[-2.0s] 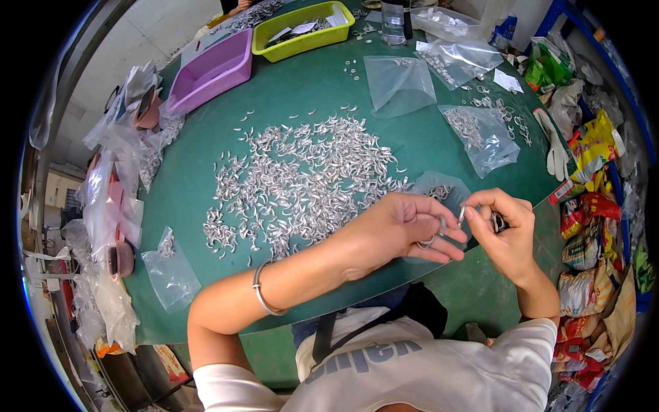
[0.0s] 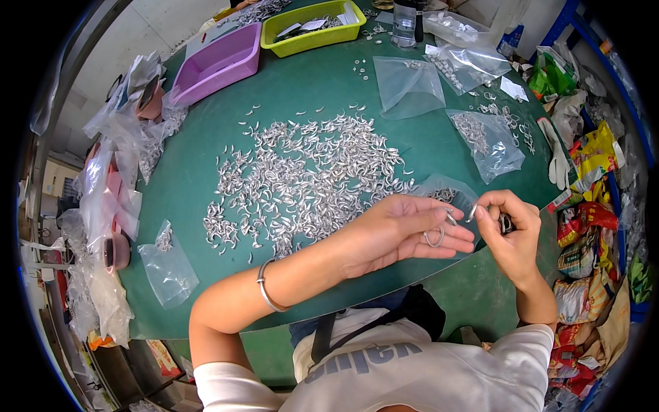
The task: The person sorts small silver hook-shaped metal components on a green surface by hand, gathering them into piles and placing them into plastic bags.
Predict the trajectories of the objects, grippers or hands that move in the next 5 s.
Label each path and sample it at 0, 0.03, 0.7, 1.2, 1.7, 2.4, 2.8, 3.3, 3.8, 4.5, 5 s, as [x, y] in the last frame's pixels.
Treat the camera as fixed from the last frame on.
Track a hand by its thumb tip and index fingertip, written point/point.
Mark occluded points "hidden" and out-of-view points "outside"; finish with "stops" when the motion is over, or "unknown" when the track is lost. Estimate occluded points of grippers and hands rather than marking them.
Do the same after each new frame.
clear plastic bag of metal rings: [445, 196] [445, 196] [445, 196] [446, 210] [446, 206] [449, 206] [455, 206] [456, 207] [458, 204] [458, 207] [469, 215]
left hand: [445, 209]/[461, 218] [445, 209]/[461, 219] [437, 228]/[458, 225] [425, 236]/[434, 187] [404, 206]/[413, 182] [430, 212]/[442, 181] [435, 214]/[447, 182] [431, 206]/[439, 177] [437, 211]/[449, 182] [452, 242]/[466, 208] [447, 280]/[459, 238]

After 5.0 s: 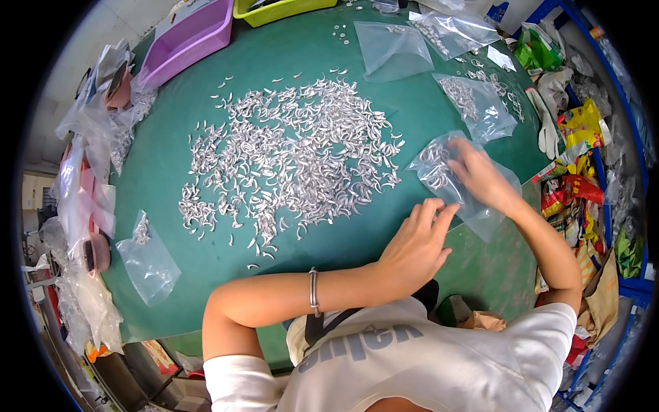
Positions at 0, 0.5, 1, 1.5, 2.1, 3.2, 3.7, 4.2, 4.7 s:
left hand: [444, 248]/[456, 204] [433, 233]/[442, 197] [427, 230]/[432, 212] [428, 226]/[432, 207] unknown
right hand: [452, 161]/[452, 153] [456, 170]/[460, 165] [459, 168]/[453, 151] [460, 163]/[458, 157] [454, 166]/[457, 162] [466, 172]/[461, 173] [508, 206]/[494, 204] [495, 196]/[483, 192] [502, 200]/[496, 206]

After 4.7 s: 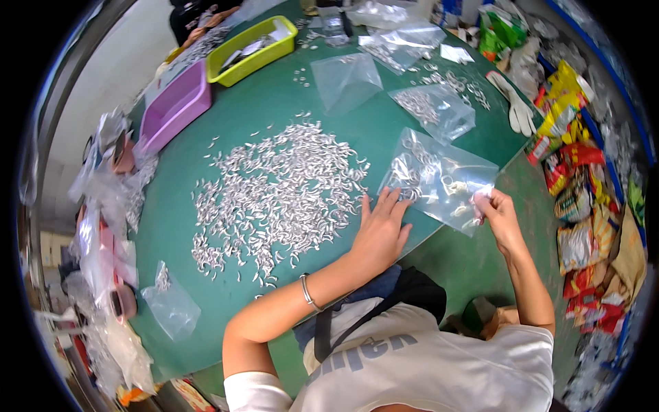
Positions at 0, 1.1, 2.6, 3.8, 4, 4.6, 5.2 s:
clear plastic bag of metal rings: [440, 180] outside hidden hidden hidden hidden hidden
left hand: [408, 228]/[408, 201] outside unknown
right hand: [475, 193]/[472, 201] [265, 322]/[263, 320] [255, 325]/[252, 322] [258, 325]/[251, 328] [253, 324]/[247, 327] [263, 330]/[259, 333] [269, 369]/[267, 368]

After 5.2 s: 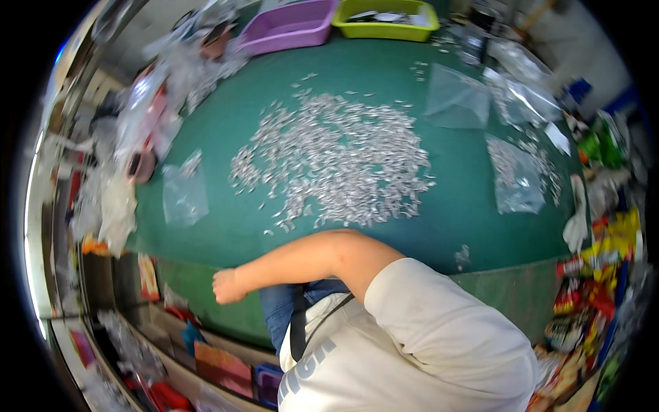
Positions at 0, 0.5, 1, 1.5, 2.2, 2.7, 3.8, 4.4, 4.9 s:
pile of silver metal hooks: [335, 160] [335, 160] [321, 148] [321, 149] [324, 150] stops
handful of silver metal hooks: hidden hidden hidden hidden hidden hidden [338, 208] [345, 191] [346, 195]
left hand: outside [276, 220]/[263, 188] [306, 211]/[306, 189] [291, 216]/[298, 195] [283, 215]/[286, 201] [301, 212]/[300, 198] [303, 216]/[299, 196] [296, 206]/[296, 195] [288, 206]/[301, 191]
right hand: [234, 294]/[234, 292] [318, 247]/[303, 213] [379, 198]/[370, 180] [344, 197]/[342, 170] [338, 204]/[337, 196] [341, 203]/[341, 195] [341, 201]/[335, 198] [345, 185]/[343, 185] [332, 189]/[330, 178]

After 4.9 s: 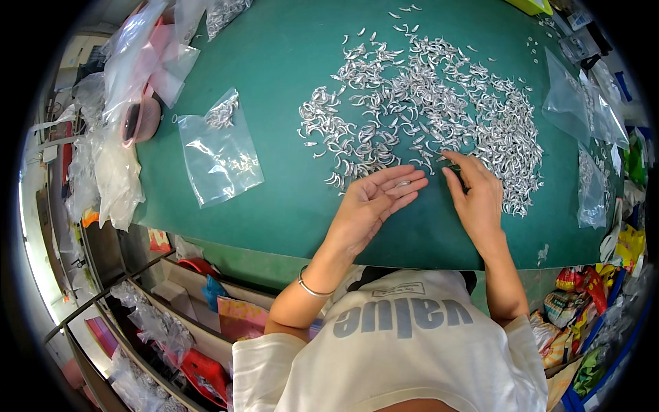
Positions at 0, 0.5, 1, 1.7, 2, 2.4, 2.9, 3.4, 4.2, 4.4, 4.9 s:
handful of silver metal hooks: [471, 185] [462, 183] hidden hidden hidden hidden hidden hidden hidden [454, 180] [467, 182]
few silver metal hooks: [399, 185] [398, 181] [396, 177] [371, 196] [398, 206] [397, 200] [396, 192] [395, 183] [398, 175] [399, 173] [395, 166]
left hand: [401, 189]/[411, 167] [384, 185]/[391, 164] [404, 181]/[404, 169] [380, 192]/[389, 174] [400, 212]/[413, 190] [405, 210]/[406, 194] [413, 217]/[412, 197] [405, 183]/[407, 170] [415, 163]/[412, 156] [396, 150]/[404, 155] [420, 176]/[421, 163]
right hand: [447, 170]/[447, 156] [453, 181]/[456, 173] [442, 186]/[448, 179] [452, 185]/[453, 177] [444, 198]/[434, 201] [454, 188]/[446, 207] [443, 204]/[444, 196] [444, 176]/[447, 167] [448, 179]/[453, 170] [438, 173]/[444, 163] [452, 180]/[456, 172]

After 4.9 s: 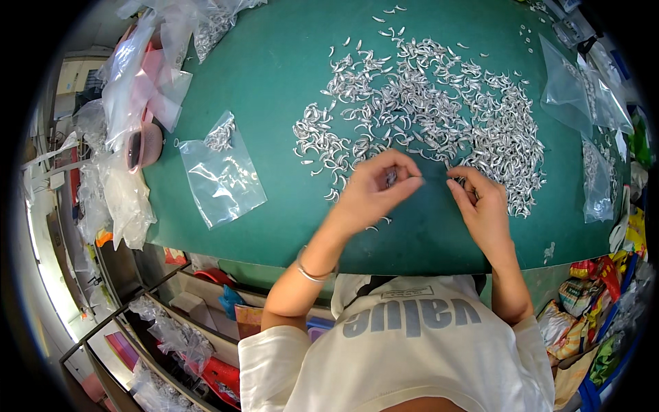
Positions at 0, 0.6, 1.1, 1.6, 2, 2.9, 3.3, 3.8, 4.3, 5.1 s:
handful of silver metal hooks: [465, 186] [449, 171] [461, 179] [451, 165] [443, 154] [491, 166] hidden hidden hidden hidden
few silver metal hooks: [390, 178] [374, 166] hidden hidden hidden hidden hidden hidden hidden hidden
left hand: [416, 186]/[416, 173] [400, 166]/[399, 163] [411, 157]/[403, 150] [408, 167]/[406, 158] [400, 147]/[395, 134] [400, 147]/[395, 131] [429, 208]/[430, 192] [445, 187]/[449, 165] [420, 203]/[423, 190] [423, 214]/[423, 201]
right hand: [450, 186]/[454, 177] [429, 173]/[434, 164] [471, 166]/[462, 167] [417, 158]/[417, 176] [438, 135]/[429, 142] [506, 150]/[487, 158] [484, 202]/[488, 195] [460, 198]/[466, 178] [476, 203]/[480, 185] [450, 193]/[455, 182]

